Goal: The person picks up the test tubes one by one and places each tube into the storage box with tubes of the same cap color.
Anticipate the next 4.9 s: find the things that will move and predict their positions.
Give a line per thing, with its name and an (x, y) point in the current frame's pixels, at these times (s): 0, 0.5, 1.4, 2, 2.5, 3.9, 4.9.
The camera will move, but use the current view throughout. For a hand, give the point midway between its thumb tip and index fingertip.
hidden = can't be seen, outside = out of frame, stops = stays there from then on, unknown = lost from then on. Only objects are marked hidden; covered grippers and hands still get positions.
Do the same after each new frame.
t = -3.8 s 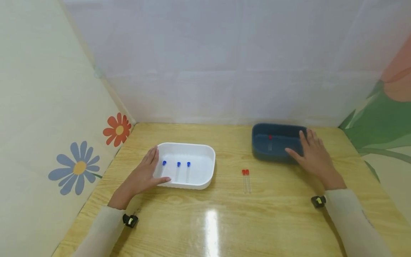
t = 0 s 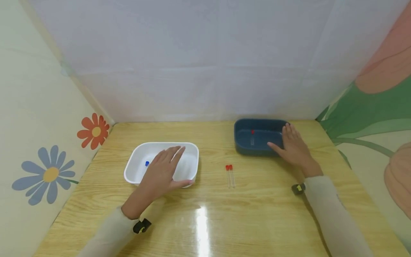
red-capped test tube: (229, 176) (229, 176) (229, 176) (229, 176) (229, 176) (228, 177) (230, 166)
left hand: (181, 164) (193, 165) (214, 169) (220, 174) (221, 177) (222, 179) (223, 165)

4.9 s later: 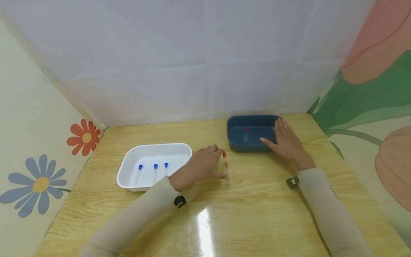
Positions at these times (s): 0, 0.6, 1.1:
red-capped test tube: (225, 164) (229, 153) (232, 145)
left hand: (218, 164) (222, 154) (226, 144)

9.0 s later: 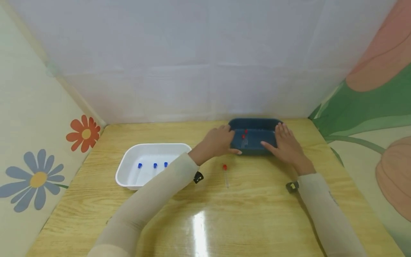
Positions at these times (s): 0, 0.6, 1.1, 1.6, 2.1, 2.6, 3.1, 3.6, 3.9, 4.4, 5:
red-capped test tube: (226, 176) (226, 176) (226, 176) (226, 176) (226, 176) (225, 176) (227, 177) (227, 177) (226, 177) (227, 174) (228, 168)
left hand: (230, 144) (226, 152) (225, 158) (222, 167) (219, 178) (218, 180) (220, 179) (220, 178) (220, 178) (220, 176) (222, 169)

